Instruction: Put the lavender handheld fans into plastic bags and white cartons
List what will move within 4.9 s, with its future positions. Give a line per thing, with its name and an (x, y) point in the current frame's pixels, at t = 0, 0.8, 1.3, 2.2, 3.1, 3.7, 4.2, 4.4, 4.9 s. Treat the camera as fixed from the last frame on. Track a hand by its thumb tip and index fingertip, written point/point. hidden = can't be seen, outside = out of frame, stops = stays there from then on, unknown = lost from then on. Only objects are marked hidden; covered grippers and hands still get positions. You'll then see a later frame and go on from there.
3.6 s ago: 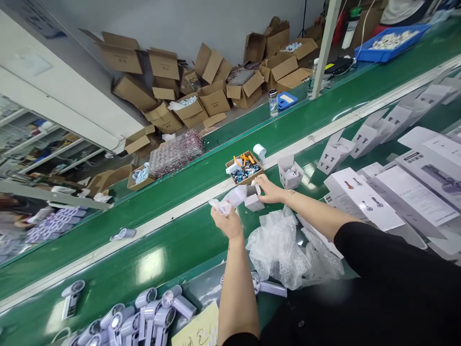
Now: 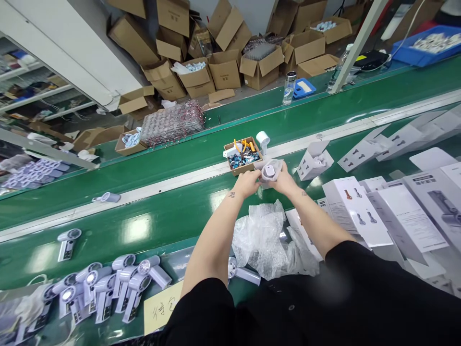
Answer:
white carton: (267, 181) (303, 157) stops
lavender handheld fan: hidden (210, 270) (280, 251) (324, 290) (300, 332) (297, 322) (297, 309) stops
clear plastic bag: hidden hidden (259, 253) (281, 264) (269, 283) (265, 276) (267, 271) (268, 271) (283, 274)
left hand: (261, 183)/(262, 180) (217, 274)/(219, 280) (257, 264)/(256, 255) (274, 256)/(272, 259) (275, 293)/(267, 289) (209, 286)/(218, 278) (250, 283)/(247, 285) (266, 289)/(267, 292) (277, 293)/(276, 293)
right hand: (267, 185)/(266, 170) (247, 293)/(250, 290) (276, 244)/(273, 241) (322, 286)/(312, 272) (310, 345)/(285, 302) (296, 326)/(280, 288) (288, 301)/(286, 282) (287, 295)/(286, 271) (306, 293)/(312, 296)

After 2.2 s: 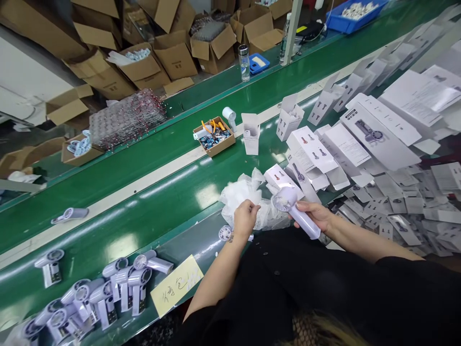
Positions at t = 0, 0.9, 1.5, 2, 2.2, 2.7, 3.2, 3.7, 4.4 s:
lavender handheld fan: (296, 211) (280, 235) (278, 233) (278, 229) (278, 228) (278, 229) (280, 221) (277, 217) (221, 175)
clear plastic bag: (265, 211) (253, 217) (250, 216) (252, 213) (252, 212) (264, 210) (275, 216) (277, 216) (222, 172)
left hand: (258, 207)/(257, 210) (260, 223)/(253, 224) (205, 241)/(213, 235) (239, 226)/(238, 229) (253, 225)/(255, 227) (261, 224)/(261, 225) (260, 215)/(256, 212) (283, 225)/(268, 193) (213, 172)/(209, 171)
right hand: (293, 208)/(286, 204) (286, 237)/(268, 224) (276, 234)/(263, 219) (270, 225)/(268, 217) (269, 221)/(267, 209) (283, 216)/(288, 216) (294, 210)/(300, 210) (284, 197)/(288, 196) (290, 123)/(288, 123)

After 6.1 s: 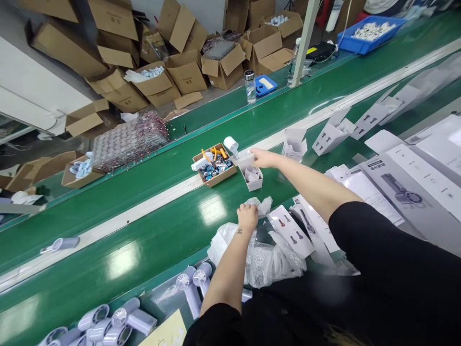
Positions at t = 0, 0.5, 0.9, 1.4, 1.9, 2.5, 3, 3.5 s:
white carton: (251, 173) (254, 194) stops
lavender handheld fan: (243, 294) (243, 294) (229, 301) (242, 329) (280, 276) (260, 316) (276, 330) (284, 338)
clear plastic bag: (258, 207) (229, 251) (236, 254) (222, 273) (231, 257) (217, 301) (227, 300) (232, 317)
left hand: (258, 212)/(259, 211) (219, 246)/(217, 247) (250, 307)/(245, 297) outside (216, 236)/(218, 245) (225, 296)/(226, 294) (240, 301)/(243, 296) (267, 335)/(272, 335)
right hand: (254, 165)/(248, 155) (238, 267)/(230, 235) (257, 262)/(258, 245) (240, 298)/(237, 306) (278, 266)/(273, 258) (253, 312)/(246, 286) (264, 316)/(262, 286) (269, 320)/(271, 292)

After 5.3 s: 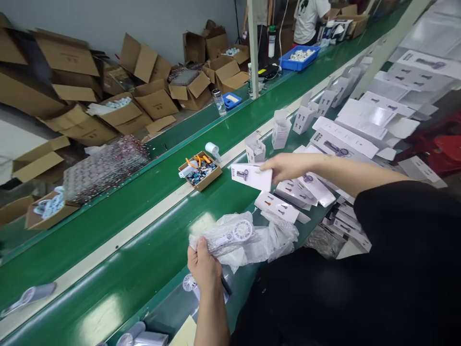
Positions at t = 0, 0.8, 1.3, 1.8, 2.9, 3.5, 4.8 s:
lavender handheld fan: (227, 237) (220, 176) (223, 166) (223, 173) hidden hidden hidden
clear plastic bag: (222, 237) (219, 172) (223, 161) (223, 167) hidden hidden hidden
white carton: (251, 176) (230, 183) (228, 180) (227, 183) (224, 177) (228, 177) (230, 172)
left hand: (202, 238)/(201, 237) (222, 176)/(220, 181) (226, 166)/(221, 164) (224, 188)/(213, 173) (232, 173)/(213, 166) unknown
right hand: (271, 179)/(262, 175) (226, 176)/(224, 178) (228, 179)/(222, 166) (224, 180)/(222, 168) (230, 178)/(226, 174) (230, 172)/(225, 171) (237, 174)/(229, 173)

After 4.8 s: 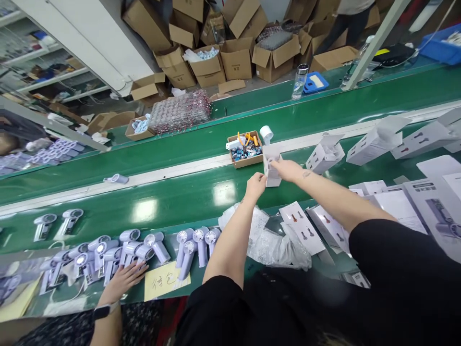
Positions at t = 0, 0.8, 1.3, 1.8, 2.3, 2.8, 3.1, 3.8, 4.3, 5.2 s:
lavender handheld fan: (212, 240) (220, 257) (248, 255) (230, 285) (252, 306) (271, 307) (267, 317) (286, 305) (264, 250) (277, 182)
clear plastic bag: hidden (236, 225) (234, 226) (230, 234) (240, 244) (251, 250) (258, 255) (273, 271) (253, 234) (274, 177)
white carton: (302, 228) (302, 228) (302, 228) (302, 228) (302, 228) (302, 228) (302, 228) (304, 229) (284, 199) (272, 194)
left hand: (264, 177)/(265, 179) (229, 262)/(233, 268) (226, 223)/(223, 224) (233, 252)/(231, 243) (239, 253)/(244, 250) (255, 277)/(259, 276) (263, 267)/(260, 265) (262, 273)/(259, 261) (243, 236)/(237, 226) (268, 182)/(264, 178)
right hand: (278, 172)/(272, 166) (235, 243)/(236, 246) (260, 238)/(256, 239) (247, 268)/(241, 261) (253, 277)/(258, 265) (270, 264)/(276, 265) (274, 267)/(280, 273) (322, 260)/(330, 261) (291, 197)/(290, 193) (274, 182)/(273, 186)

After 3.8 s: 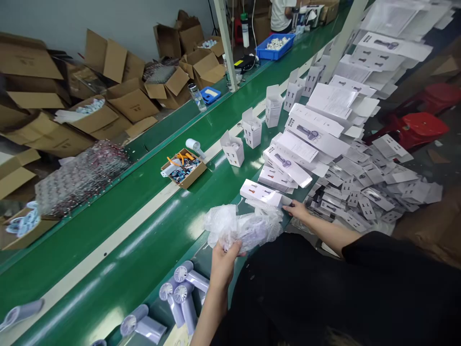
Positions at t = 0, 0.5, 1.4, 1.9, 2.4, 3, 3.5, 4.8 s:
lavender handheld fan: (249, 234) (223, 218) (211, 172) hidden hidden hidden hidden hidden
clear plastic bag: (245, 231) (217, 219) (212, 170) hidden hidden hidden hidden hidden
white carton: (263, 195) (234, 183) (224, 187) (215, 180) (215, 177) stops
lavender handheld fan: (191, 277) (191, 277) (191, 277) (191, 277) (190, 279) (278, 202) (291, 218) (262, 223)
clear plastic bag: hidden hidden hidden hidden (223, 222) (254, 203) (263, 209) (232, 225)
left hand: (243, 242)/(239, 238) (214, 229)/(207, 227) (211, 178)/(207, 177) (233, 188)/(226, 180) (204, 279)/(204, 292) (243, 207)/(245, 204) (254, 216)/(257, 217) (233, 222)/(233, 224)
right hand: (284, 205)/(289, 202) (235, 177)/(235, 176) (220, 176)/(221, 180) (217, 172)/(220, 174) unknown

